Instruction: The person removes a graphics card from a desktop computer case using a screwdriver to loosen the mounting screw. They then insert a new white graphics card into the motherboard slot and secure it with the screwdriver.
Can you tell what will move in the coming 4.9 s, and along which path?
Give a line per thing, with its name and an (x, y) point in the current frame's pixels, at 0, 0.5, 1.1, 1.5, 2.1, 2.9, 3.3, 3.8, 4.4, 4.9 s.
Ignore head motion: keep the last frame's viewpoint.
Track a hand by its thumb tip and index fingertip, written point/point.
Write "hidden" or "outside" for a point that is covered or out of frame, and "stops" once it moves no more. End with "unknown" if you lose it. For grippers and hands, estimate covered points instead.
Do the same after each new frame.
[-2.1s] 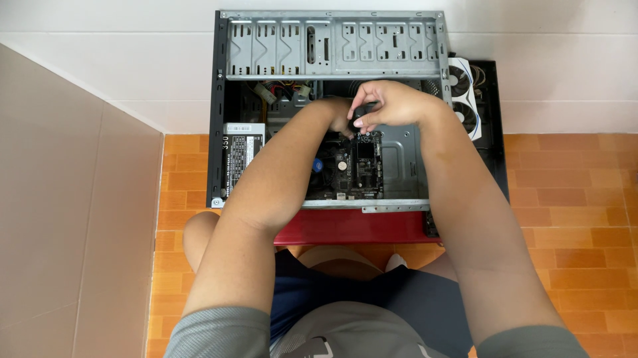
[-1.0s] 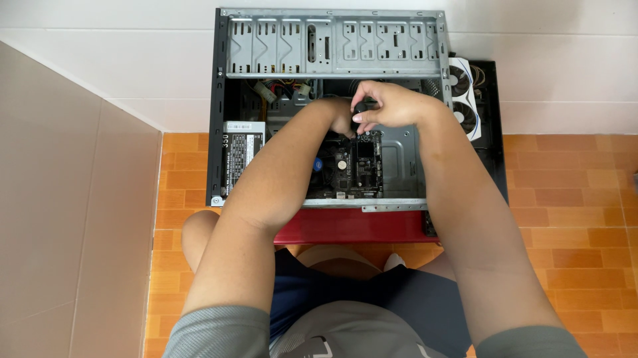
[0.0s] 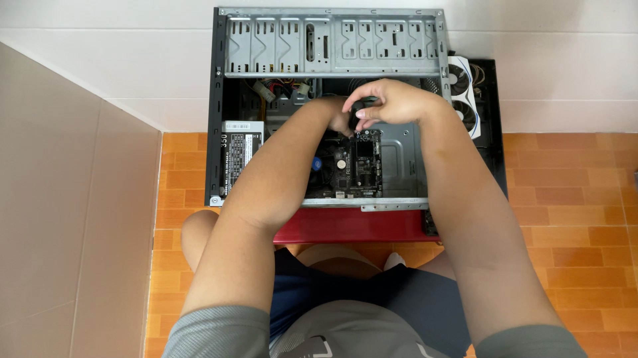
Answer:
black-handled screwdriver: (357, 111) (358, 111) (356, 112) (356, 113) (356, 115) (359, 111) (361, 114) (374, 133) (404, 122) (393, 96)
right hand: (358, 115)/(349, 108) (359, 111)/(349, 103) (360, 112)/(346, 105) (361, 112)/(349, 103) (359, 118)/(347, 107) (362, 112)/(354, 103) (360, 109)/(352, 100) (361, 113)/(354, 111) (363, 99)/(363, 105) (363, 88)/(359, 88)

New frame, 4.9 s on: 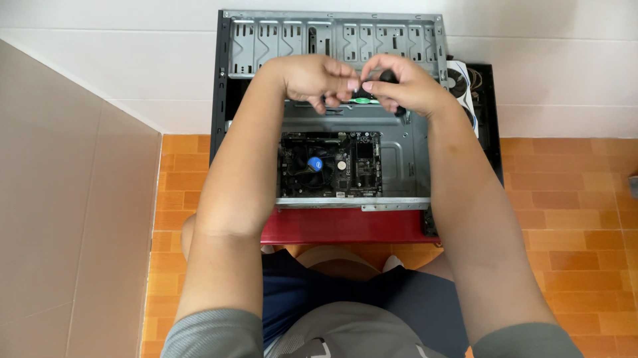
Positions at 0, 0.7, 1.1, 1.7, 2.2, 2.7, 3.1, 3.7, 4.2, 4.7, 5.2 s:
black-handled screwdriver: (396, 99) (397, 68) (396, 69) (428, 52) (527, 112) (478, 222) (458, 228) (430, 280) (465, 294) stops
small metal screw: hidden (364, 68) (362, 71) (393, 45) hidden hidden hidden hidden hidden hidden hidden
left hand: (356, 93)/(356, 102) (365, 69)/(358, 79) (364, 69)/(360, 79) (357, 36)/(352, 31) (358, 39)/(353, 20) (356, 34)/(344, 16) (356, 33)/(341, 37) (358, 35)/(349, 29) (359, 37)/(358, 29) stops
right hand: (367, 92)/(363, 91) (358, 78)/(368, 67) (358, 75)/(365, 70) (384, 47)/(395, 45) (476, 99)/(491, 105) (456, 214)/(455, 214) (440, 225)/(441, 229) (407, 278)/(416, 284) (399, 274)/(424, 270) (394, 280)/(423, 276) (397, 287)/(421, 286)

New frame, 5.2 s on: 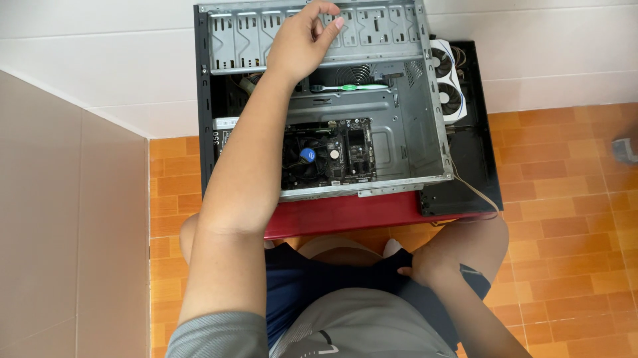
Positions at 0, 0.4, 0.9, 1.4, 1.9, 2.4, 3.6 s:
left hand: (339, 21)/(338, 18) (338, 21)/(337, 19) (338, 22)/(337, 20) (339, 22)/(338, 22) (343, 33)/(345, 35) stops

